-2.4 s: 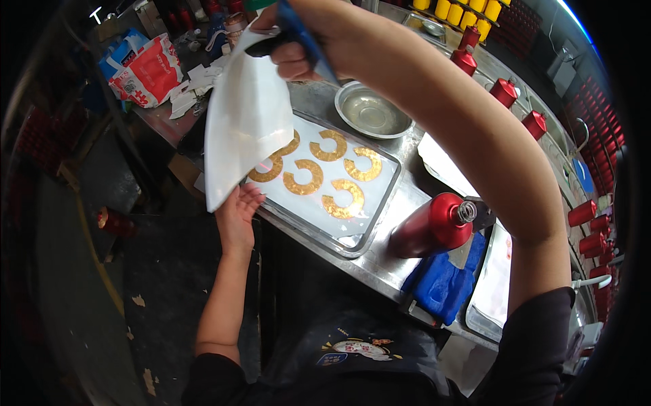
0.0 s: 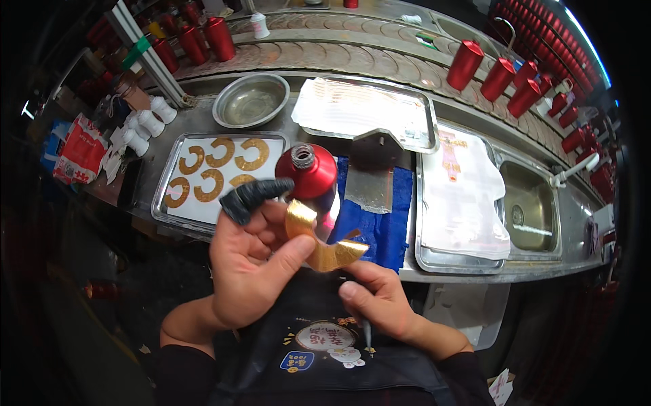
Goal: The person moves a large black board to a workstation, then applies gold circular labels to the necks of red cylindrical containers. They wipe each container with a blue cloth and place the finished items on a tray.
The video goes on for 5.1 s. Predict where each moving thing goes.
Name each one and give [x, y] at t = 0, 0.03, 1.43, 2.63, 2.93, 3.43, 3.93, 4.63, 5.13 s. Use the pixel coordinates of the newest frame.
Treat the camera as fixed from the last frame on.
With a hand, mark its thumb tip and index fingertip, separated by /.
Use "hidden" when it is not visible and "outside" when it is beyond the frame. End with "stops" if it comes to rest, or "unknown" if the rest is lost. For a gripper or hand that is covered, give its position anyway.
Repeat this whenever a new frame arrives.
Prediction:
gold C-shaped label: [321, 252] [320, 253] [320, 192] [318, 192] [318, 192] [316, 186] [312, 190] [306, 203] [304, 204]
dark blue scraper: [366, 331] [372, 324] hidden hidden hidden [352, 217] [348, 217] [351, 224] [346, 235]
left hand: [302, 242]/[280, 186] [304, 247]/[282, 195] [295, 192]/[293, 155] [296, 191]/[288, 156] [305, 215]/[291, 174] [333, 224]/[318, 198] [333, 208]/[296, 162] [319, 231]/[295, 160] [290, 195]/[294, 150]
right hand: [336, 287]/[321, 244] [342, 277]/[326, 243] [332, 185]/[356, 130] [332, 180]/[349, 130] [326, 187]/[349, 127] [331, 173]/[346, 123] [329, 172]/[336, 122] [332, 182]/[339, 132] [328, 195]/[336, 154]

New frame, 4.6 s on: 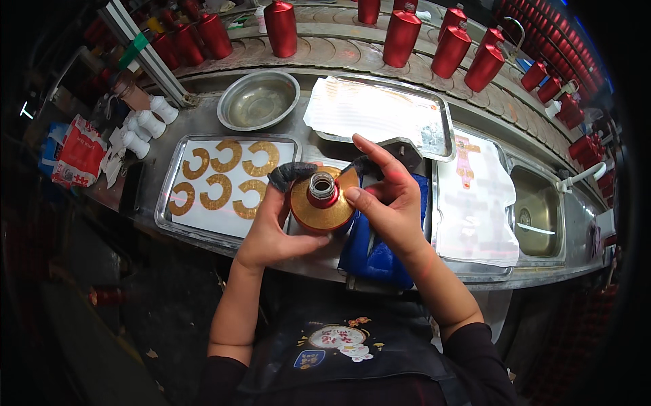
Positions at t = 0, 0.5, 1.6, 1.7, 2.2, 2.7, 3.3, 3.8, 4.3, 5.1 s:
red metallic bottle: [321, 203] [321, 203] [320, 209] [321, 207] [320, 206] [330, 204] [335, 206] [345, 200] [346, 194] [366, 195]
gold C-shaped label: [322, 216] [321, 223] [322, 232] [323, 229] [322, 217] [332, 211] [344, 217] [354, 211] [355, 206] [370, 202]
dark blue scraper: [370, 240] [365, 251] hidden hidden hidden [387, 203] [375, 187] [346, 236] [353, 211] [353, 211]
left hand: [336, 246]/[310, 170] [306, 210]/[309, 159] [323, 218]/[323, 170] [324, 216]/[323, 168] [325, 215]/[322, 170] [329, 222]/[326, 170] [326, 230]/[324, 173] [352, 234]/[326, 176] [349, 226]/[313, 157] [361, 224]/[328, 166]
right hand: [351, 194]/[358, 140] [346, 208]/[355, 164] [345, 207]/[342, 179] [342, 209]/[342, 179] [338, 195]/[337, 176] [387, 185]/[383, 173] [368, 193]/[376, 175] [352, 252]/[337, 247] [361, 227]/[356, 218] [361, 229]/[353, 217]

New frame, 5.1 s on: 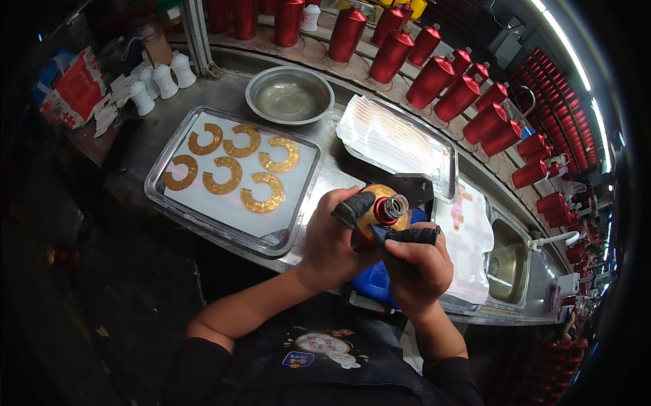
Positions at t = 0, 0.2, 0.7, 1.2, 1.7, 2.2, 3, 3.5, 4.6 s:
red metallic bottle: [376, 218] [374, 217] [382, 215] [384, 231] [369, 239] [369, 239] [373, 222] [368, 223] [380, 227]
gold C-shaped label: [376, 225] [370, 223] [390, 225] [392, 233] [388, 240] [388, 240] [378, 227] [377, 229] [391, 237]
dark blue scraper: [388, 238] [387, 236] [392, 260] [434, 204] [449, 246] [442, 248] [400, 242] [404, 188] [429, 222]
left hand: [378, 247]/[367, 189] [382, 253]/[372, 193] [390, 246]/[366, 195] [360, 268]/[367, 188] [137, 145]/[115, 139] [138, 139]/[115, 134] [368, 250]/[349, 182] [359, 243]/[351, 184] [372, 262]/[369, 196]
right hand: [387, 254]/[392, 245] [385, 252]/[391, 241] [392, 265]/[404, 262] [429, 194]/[432, 190] [455, 235]/[459, 226] [448, 236]/[451, 227] [393, 231]/[404, 219] [396, 179]/[401, 173] [411, 224]/[419, 211]

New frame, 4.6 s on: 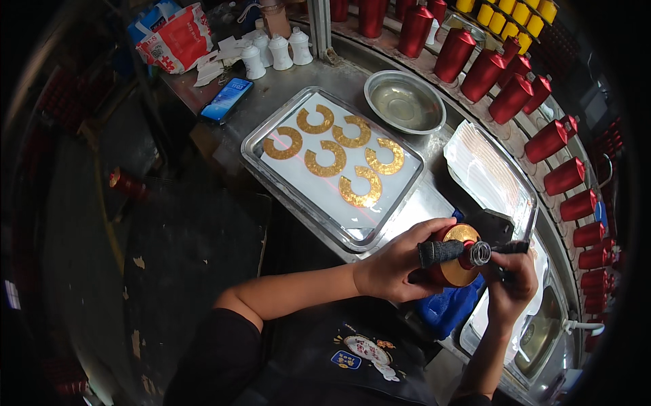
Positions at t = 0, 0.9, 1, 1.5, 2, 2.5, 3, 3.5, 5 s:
red metallic bottle: [452, 258] [440, 249] [440, 250] [432, 256] [440, 245] [457, 234] [457, 286] [450, 271] [454, 274]
gold C-shaped label: [458, 270] [439, 258] [436, 258] [427, 268] [439, 255] [464, 237] [488, 245] [479, 230] [485, 238]
dark blue scraper: [498, 268] [476, 299] [483, 280] [482, 199] [438, 302] [457, 312] [470, 330] [456, 337] [476, 326]
left hand: [438, 288]/[461, 227] [445, 283]/[456, 228] [444, 282]/[458, 226] [440, 290]/[450, 218] [446, 285]/[443, 222] [454, 273]/[464, 203] [491, 290]/[467, 241] [490, 279]/[463, 237] [448, 133]/[439, 114]
right hand: [483, 264]/[494, 254] [461, 296]/[475, 284] [482, 272]/[490, 265] [471, 205]/[473, 195] [438, 310]/[444, 307] [456, 311]/[471, 300] [455, 324]/[482, 294] [454, 310]/[481, 277] [477, 307]/[493, 285]

